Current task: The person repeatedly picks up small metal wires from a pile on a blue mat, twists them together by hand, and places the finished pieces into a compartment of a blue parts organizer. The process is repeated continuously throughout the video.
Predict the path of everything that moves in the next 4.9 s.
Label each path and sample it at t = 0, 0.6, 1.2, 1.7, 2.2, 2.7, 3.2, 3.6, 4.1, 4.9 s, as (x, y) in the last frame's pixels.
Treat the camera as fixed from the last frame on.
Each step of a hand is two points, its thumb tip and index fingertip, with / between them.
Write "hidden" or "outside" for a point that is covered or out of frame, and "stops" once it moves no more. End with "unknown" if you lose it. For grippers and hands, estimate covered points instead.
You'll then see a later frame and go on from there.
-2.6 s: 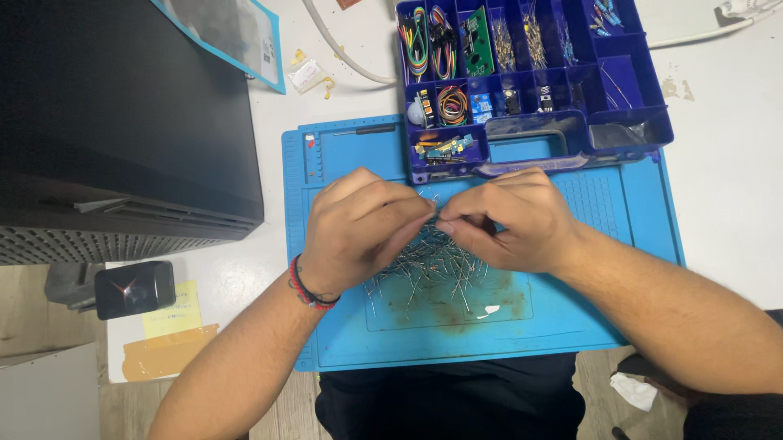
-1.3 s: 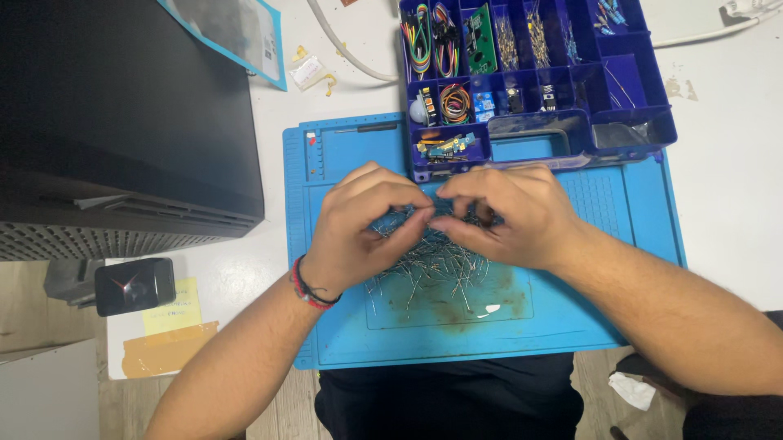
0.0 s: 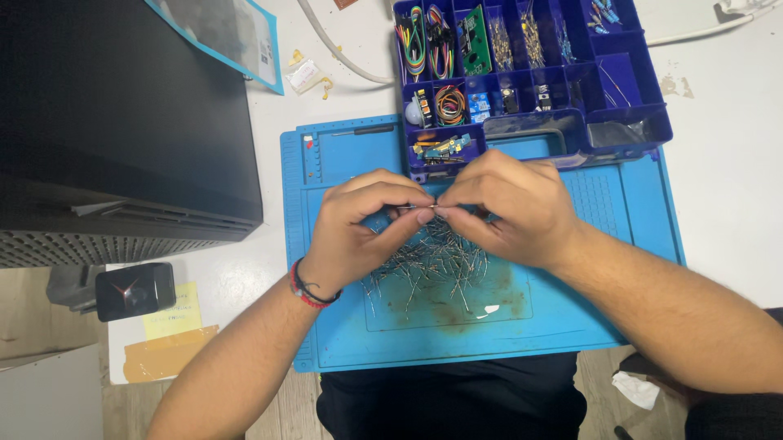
left hand: (432, 210)/(433, 202) (419, 202)/(422, 205) (400, 181)/(392, 153) (438, 231)/(440, 220) (429, 249)/(430, 214) (425, 240)/(417, 243) (385, 211)/(393, 202) (381, 214)/(386, 211) (391, 222)/(393, 224) (419, 216)/(419, 216)
right hand: (439, 200)/(439, 203) (439, 197)/(437, 199) (506, 97)/(514, 109) (557, 38)/(579, 2) (534, 85)/(528, 58) (460, 204)/(457, 199) (461, 243)/(455, 201) (450, 253)/(447, 227) (439, 243)/(443, 214) (438, 217)/(452, 216)

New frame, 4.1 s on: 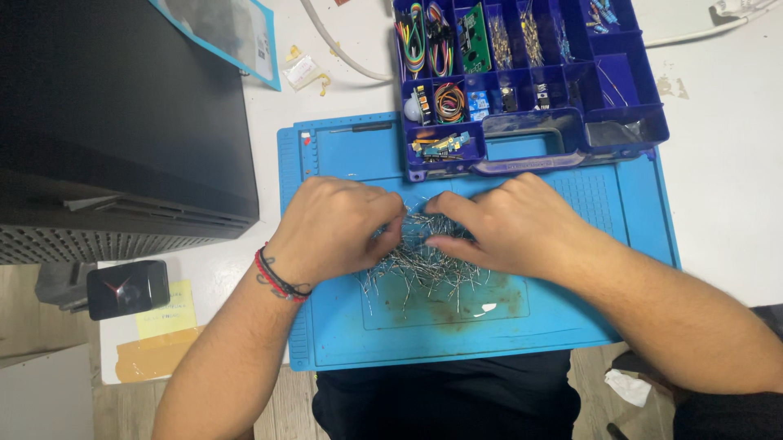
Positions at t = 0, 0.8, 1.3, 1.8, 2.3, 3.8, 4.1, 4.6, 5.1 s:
small tan resistor with wire leads: hidden hidden hidden hidden hidden (433, 213) (421, 202) (422, 198) (418, 213)
left hand: (390, 220)/(393, 222) (419, 214)/(419, 213) (419, 203)/(438, 198) (419, 206)/(431, 202) (416, 191)/(429, 186) (431, 219)/(431, 213) (424, 216)/(417, 203) (420, 211)/(418, 204) (422, 231)/(417, 221)
right hand: (438, 241)/(442, 212) (438, 215)/(452, 214) (445, 202)/(444, 196) (447, 202)/(442, 197) (461, 183)/(462, 188) (505, 82)/(501, 40) (435, 180)/(426, 181) (422, 184)/(433, 201) (426, 201)/(424, 215)

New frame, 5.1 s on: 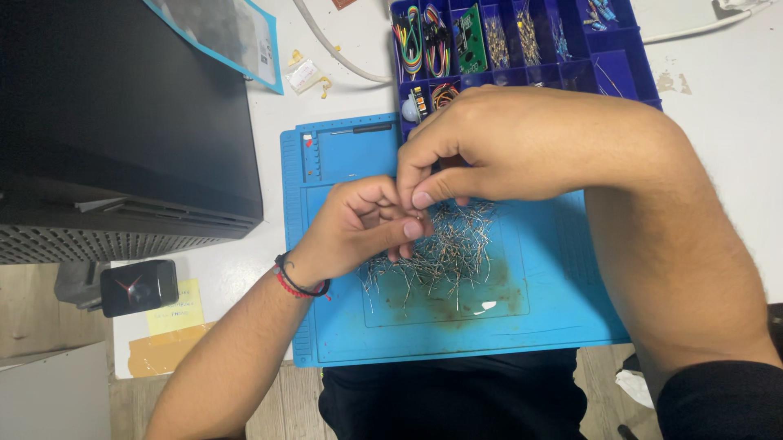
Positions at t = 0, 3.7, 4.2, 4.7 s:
left hand: (419, 230)/(414, 221) (393, 209)/(379, 224) (399, 218)/(403, 220) (409, 198)/(411, 204)

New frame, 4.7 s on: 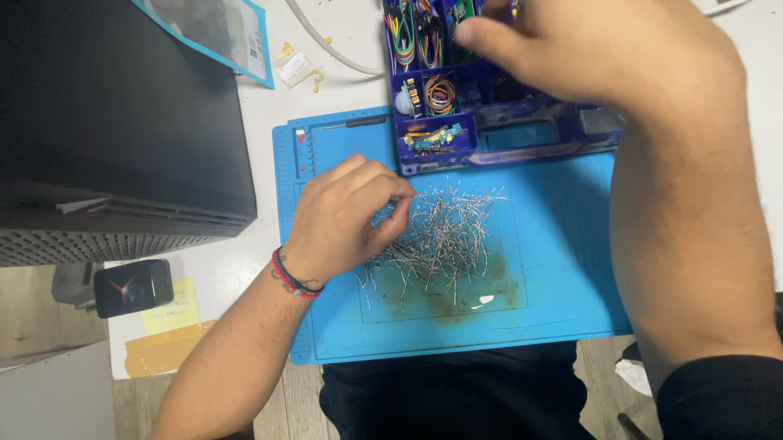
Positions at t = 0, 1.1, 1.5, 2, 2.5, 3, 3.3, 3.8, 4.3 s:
small resistor with wire leads: hidden (416, 194) (423, 197) (426, 199) (426, 202) (427, 202) (427, 206) (424, 201) (427, 199)
left hand: (403, 193)/(406, 199) (414, 198)/(416, 185) (420, 203)/(426, 190) (418, 207)/(425, 197) (420, 211)/(425, 199) (420, 209)/(426, 198) (422, 216)/(429, 205) (421, 210)/(422, 193) (414, 203)/(414, 202)
right hand: (458, 42)/(488, 47) (427, 192)/(428, 191) (427, 192)/(429, 194) (427, 195)/(432, 197) (428, 195)/(431, 198) (426, 197)/(429, 198) (427, 200)/(434, 206) (427, 196)/(436, 199) (426, 192)/(432, 197)

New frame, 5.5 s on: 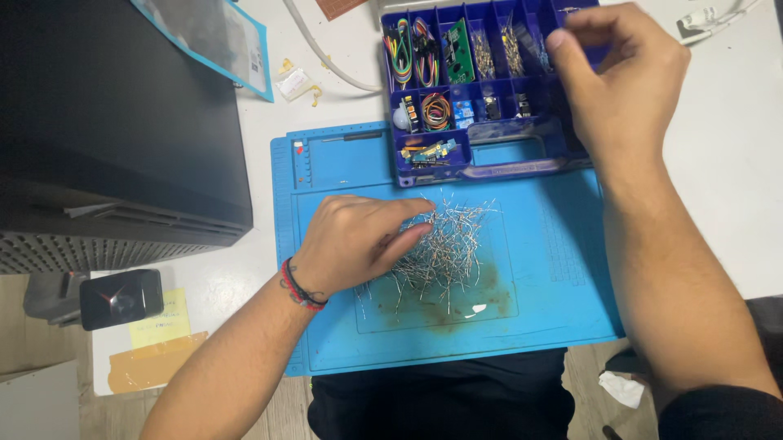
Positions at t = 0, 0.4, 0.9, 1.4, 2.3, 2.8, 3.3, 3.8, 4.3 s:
left hand: (428, 229)/(428, 207) (428, 230)/(429, 212) (408, 230)/(423, 212) (394, 215)/(397, 200) (406, 214)/(400, 219) (418, 215)/(420, 213) (411, 211)/(428, 212) (426, 224)/(424, 220) (428, 226)/(431, 223)
right hand: (567, 31)/(570, 23) (592, 36)/(585, 33) (501, 143)/(494, 131) (451, 231)/(441, 229) (443, 226)/(439, 214) (439, 213)/(440, 215) (444, 206)/(443, 206) (433, 220)/(433, 211) (437, 213)/(426, 201)

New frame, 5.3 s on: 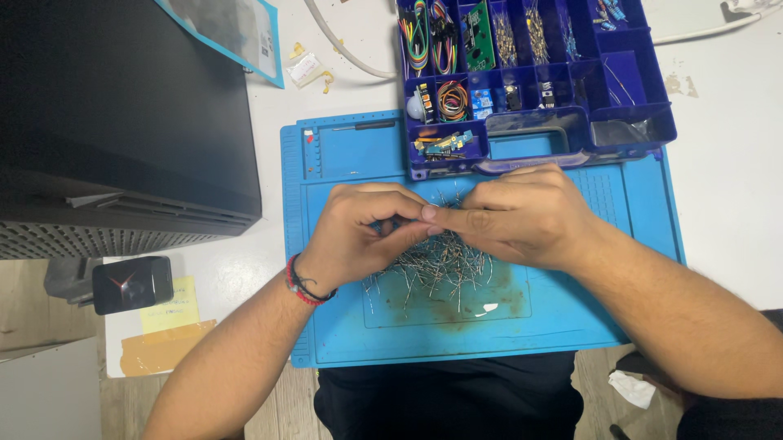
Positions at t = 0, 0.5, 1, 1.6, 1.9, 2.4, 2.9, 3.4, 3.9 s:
small resistor with wire leads: (441, 212) (443, 212) (441, 212) (442, 215) (441, 212) (443, 213) (443, 202) (445, 193) (442, 206)
left hand: (436, 226)/(436, 223) (434, 213)/(445, 210) (430, 211)/(439, 208) (428, 209)/(437, 210) (431, 211)/(438, 209) (432, 211)/(439, 210) (423, 198)/(429, 199) (421, 196)/(418, 182) (421, 198)/(434, 204)
right hand: (455, 210)/(434, 214) (449, 206)/(431, 185) (446, 206)/(444, 208) (449, 206)/(453, 212) (448, 205)/(450, 210) (451, 203)/(449, 212) (459, 197)/(459, 202) (463, 187)/(467, 193) (450, 203)/(451, 208)

